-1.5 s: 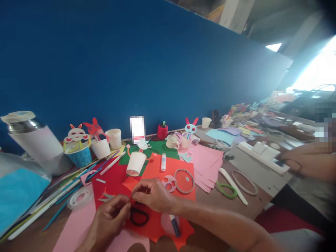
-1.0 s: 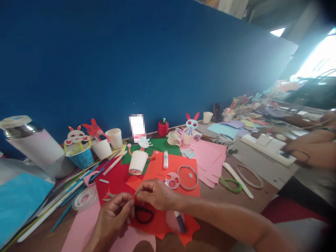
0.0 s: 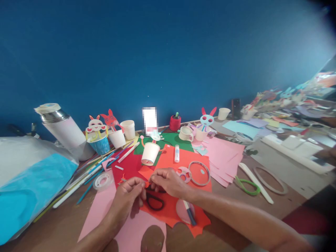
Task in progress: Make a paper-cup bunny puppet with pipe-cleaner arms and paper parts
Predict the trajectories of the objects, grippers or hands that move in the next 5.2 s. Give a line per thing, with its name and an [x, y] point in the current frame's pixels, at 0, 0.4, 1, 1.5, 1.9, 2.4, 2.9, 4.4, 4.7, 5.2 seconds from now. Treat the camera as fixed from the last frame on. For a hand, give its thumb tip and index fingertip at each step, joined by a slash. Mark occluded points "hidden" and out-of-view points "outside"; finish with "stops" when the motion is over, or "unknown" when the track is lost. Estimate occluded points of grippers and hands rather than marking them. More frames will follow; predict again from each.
black-handled scissors: [149, 197] [149, 197] [149, 197] [146, 191] [149, 176] [151, 174] [153, 171] [145, 186] stops
small red paper piece: [147, 184] [148, 185] [146, 183] [138, 183] [134, 176] [146, 189] [147, 185] [133, 175] stops
left hand: [145, 182]/[144, 191] [147, 183]/[145, 191] [144, 182]/[141, 185] [139, 181]/[135, 182] [133, 177]/[131, 180] [147, 198]/[143, 196] [149, 187]/[145, 194] [132, 174]/[134, 176] stops
right hand: [152, 179]/[151, 185] [150, 183]/[150, 187] [150, 187]/[150, 186] [153, 197]/[157, 191] [152, 180]/[148, 177] [150, 193]/[148, 176] [147, 188]/[150, 172] [148, 202]/[145, 193] [148, 201]/[147, 194] [150, 199]/[148, 191]

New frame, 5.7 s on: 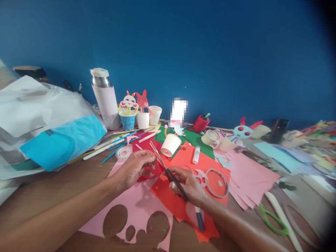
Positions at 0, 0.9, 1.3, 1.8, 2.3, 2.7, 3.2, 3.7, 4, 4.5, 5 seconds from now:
right hand: [167, 186]/[164, 177] [173, 187]/[165, 180] [172, 192]/[167, 180] [173, 189]/[166, 181] [172, 191]/[166, 181] [172, 190]/[166, 181] stops

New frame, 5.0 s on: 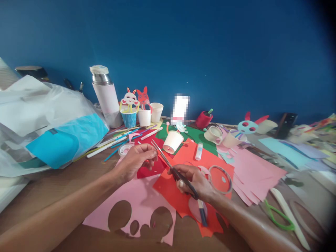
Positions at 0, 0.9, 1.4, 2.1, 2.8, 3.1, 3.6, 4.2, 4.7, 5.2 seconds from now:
black-handled scissors: [172, 168] [171, 169] [171, 169] [176, 162] [172, 167] [176, 169] stops
small red paper piece: [159, 153] [159, 155] [159, 155] [155, 149] [161, 161] [170, 168] [170, 169] [169, 169] [169, 167] [169, 166]
left hand: [158, 152]/[156, 155] [158, 155]/[157, 157] [159, 155]/[156, 156] [154, 150]/[153, 154] [163, 161]/[159, 164] [171, 169]/[166, 171] [170, 169]/[168, 172] [168, 170]/[166, 172] [168, 167]/[166, 171] [166, 166]/[168, 167]
right hand: [174, 185]/[168, 176] [178, 182]/[168, 176] [177, 182]/[168, 177] [176, 173]/[174, 163] [177, 172]/[172, 169] [173, 170]/[170, 168] [174, 169]/[174, 173] [171, 171]/[172, 174] [172, 168]/[173, 171] [174, 165]/[174, 169]

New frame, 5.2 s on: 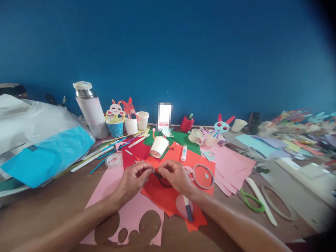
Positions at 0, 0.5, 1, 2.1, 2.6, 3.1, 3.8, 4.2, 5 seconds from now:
small red paper piece: [155, 169] [155, 174] [150, 168] [146, 164] [147, 165] [152, 171] [135, 152] [138, 155] [140, 158]
white marker with dark blue cap: [187, 204] [187, 204] [187, 204] [186, 196] [182, 179] [159, 172] [148, 180] [149, 179] [154, 181]
white glue stick: [184, 153] [184, 153] [184, 153] [184, 153] [184, 153] [184, 153] [184, 153] [184, 153] [192, 141]
left hand: [151, 170]/[154, 171] [156, 171]/[155, 179] [151, 165]/[148, 171] [146, 164]/[145, 168] [148, 165]/[146, 169] [153, 172]/[151, 173] [135, 152]/[135, 151] [137, 155]/[139, 154] [140, 157]/[141, 159]
right hand: [159, 168]/[160, 172] [161, 176]/[158, 176] [161, 172]/[156, 168] [182, 187]/[193, 187] [179, 173]/[182, 177] [158, 167]/[161, 178] [149, 180]/[152, 179] [153, 174]/[154, 173] [193, 146]/[196, 150]

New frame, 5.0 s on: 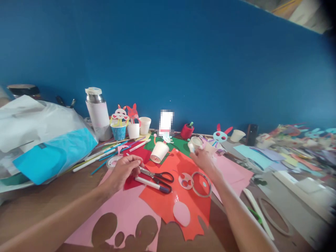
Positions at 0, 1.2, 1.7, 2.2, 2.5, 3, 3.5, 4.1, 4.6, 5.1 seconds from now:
small red paper piece: [141, 162] hidden hidden hidden hidden hidden hidden hidden hidden [155, 172]
white glue stick: [192, 148] [160, 167] [166, 163] [163, 165] [163, 160] [151, 168] [150, 168] [151, 169] [151, 169] [164, 160]
left hand: [141, 160]/[142, 163] [149, 164]/[145, 172] [147, 168]/[146, 170] [142, 166]/[144, 160] [147, 167]/[149, 164] [150, 168]/[149, 171] [149, 168]/[148, 173] [150, 168]/[149, 172] [150, 169]/[149, 174] [149, 170]/[155, 170]
right hand: [192, 153]/[195, 157] [162, 170]/[160, 165] [167, 165]/[166, 162] [167, 165]/[163, 163] [166, 166]/[163, 158] [157, 177]/[157, 166] [160, 171]/[161, 182] [158, 174]/[159, 178] [163, 168]/[160, 183] [169, 163]/[169, 159]

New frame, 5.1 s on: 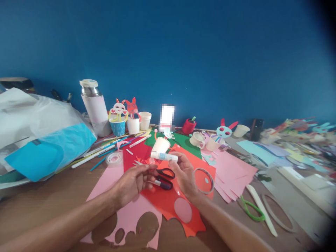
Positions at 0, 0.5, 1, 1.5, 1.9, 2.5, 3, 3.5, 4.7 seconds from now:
small red paper piece: [156, 169] [152, 169] [149, 171] [150, 171] stops
white glue stick: [165, 157] [167, 163] [160, 172] [160, 173] [161, 171] [162, 171] [162, 169] stops
left hand: [150, 167]/[156, 167] [154, 169]/[156, 165] [155, 170]/[159, 166] [157, 171]/[161, 167] [157, 171]/[161, 167] [153, 178]/[160, 166] [157, 174]/[159, 166] stops
right hand: [171, 160]/[170, 156] [172, 161]/[171, 159] [162, 177]/[160, 168] [161, 178]/[159, 169] [162, 177]/[160, 167] [162, 177]/[160, 168] [164, 173]/[162, 165] stops

